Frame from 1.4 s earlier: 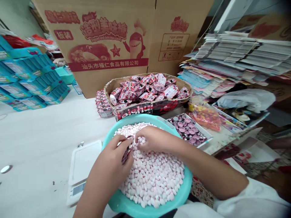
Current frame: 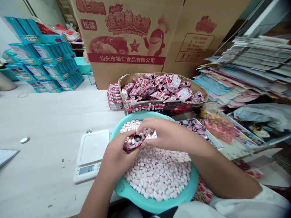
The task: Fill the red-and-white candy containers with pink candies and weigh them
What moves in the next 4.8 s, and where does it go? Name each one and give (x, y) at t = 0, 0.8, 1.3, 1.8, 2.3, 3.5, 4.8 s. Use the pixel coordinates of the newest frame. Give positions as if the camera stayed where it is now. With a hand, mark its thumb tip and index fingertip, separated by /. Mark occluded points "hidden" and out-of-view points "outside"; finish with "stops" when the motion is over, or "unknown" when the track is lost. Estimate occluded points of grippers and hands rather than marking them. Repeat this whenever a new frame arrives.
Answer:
red-and-white candy container: (134, 142) (130, 142) (132, 141) (132, 142) (118, 131) (92, 142) (92, 142)
left hand: (137, 145)/(137, 132) (140, 144)/(131, 127) (141, 143)/(133, 129) (140, 144)/(133, 131) (122, 135)/(117, 129) (41, 150)/(51, 146) unknown
right hand: (143, 141)/(136, 136) (145, 139)/(139, 137) (146, 137)/(143, 137) (147, 129)/(142, 128) (150, 144)/(144, 136) (145, 144)/(146, 144) (94, 134)/(91, 131)

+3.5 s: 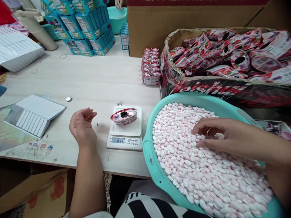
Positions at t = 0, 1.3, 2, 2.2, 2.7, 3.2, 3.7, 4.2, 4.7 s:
right hand: (195, 139)/(194, 138) (137, 111)/(133, 106) (125, 114)/(117, 117) (126, 113)/(119, 117) (190, 126)/(181, 121) (201, 142)/(196, 141) (146, 116)/(143, 114) (175, 108)/(159, 116) (227, 150)/(217, 144)

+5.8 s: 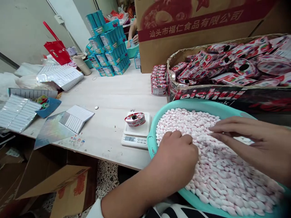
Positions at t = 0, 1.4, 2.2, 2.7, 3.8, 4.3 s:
left hand: (196, 156)/(191, 157) (136, 111)/(138, 111) (215, 158)/(217, 148) (206, 150)/(213, 146) (132, 116)/(131, 112) (118, 118)/(116, 113)
right hand: (214, 134)/(211, 132) (210, 126)/(206, 128) (202, 138)/(199, 138) (203, 141)/(199, 140) (202, 138)/(199, 135) (204, 135)/(201, 133)

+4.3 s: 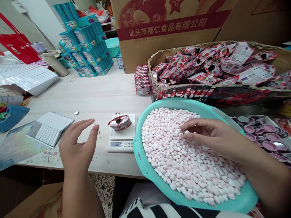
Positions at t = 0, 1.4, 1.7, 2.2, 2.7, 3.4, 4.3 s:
red-and-white candy container: (120, 123) (120, 123) (120, 123) (120, 123) (121, 123) (141, 91) hidden
left hand: (97, 125)/(95, 120) (116, 120)/(112, 113) (93, 120)/(89, 115) (89, 127)/(90, 124) (123, 126)/(113, 109) (145, 94)/(145, 90) (169, 85)/(167, 81)
right hand: (183, 135)/(181, 132) (185, 133)/(182, 130) (184, 132)/(182, 129) (182, 133)/(179, 131) (182, 132)/(178, 131) (188, 133)/(180, 130) (191, 134)/(181, 130)

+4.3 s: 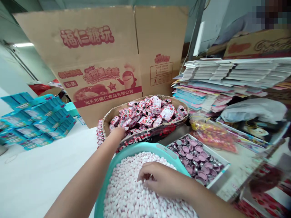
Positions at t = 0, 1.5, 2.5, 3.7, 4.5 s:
red-and-white candy container: hidden (70, 215) (76, 214) (65, 198) (123, 184)
red-and-white candy container: hidden (71, 193) outside hidden outside
left hand: (127, 133)/(125, 129) outside/(71, 203) outside (59, 212)/(51, 202) (126, 190)/(122, 175)
right hand: (147, 186)/(139, 184) (146, 183)/(141, 185) (142, 181)/(139, 182) outside/(131, 189) (146, 217)/(132, 171)

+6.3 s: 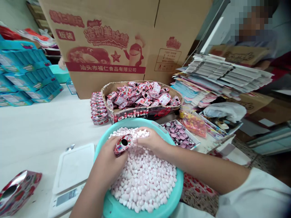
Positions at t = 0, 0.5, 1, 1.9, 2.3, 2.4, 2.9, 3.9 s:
red-and-white candy container: (123, 145) (128, 144) (128, 146) (129, 147) (128, 147) (129, 147) (124, 148) (124, 148)
handful of pink candies: (141, 135) (137, 125) (136, 125) (133, 135) (128, 139) hidden hidden hidden
right hand: (132, 141)/(135, 135) (130, 119)/(136, 117) (128, 121)/(136, 119) (129, 121)/(130, 117) (126, 126)/(123, 120) (126, 131)/(123, 129) (130, 139)/(121, 139) (128, 139)/(123, 138)

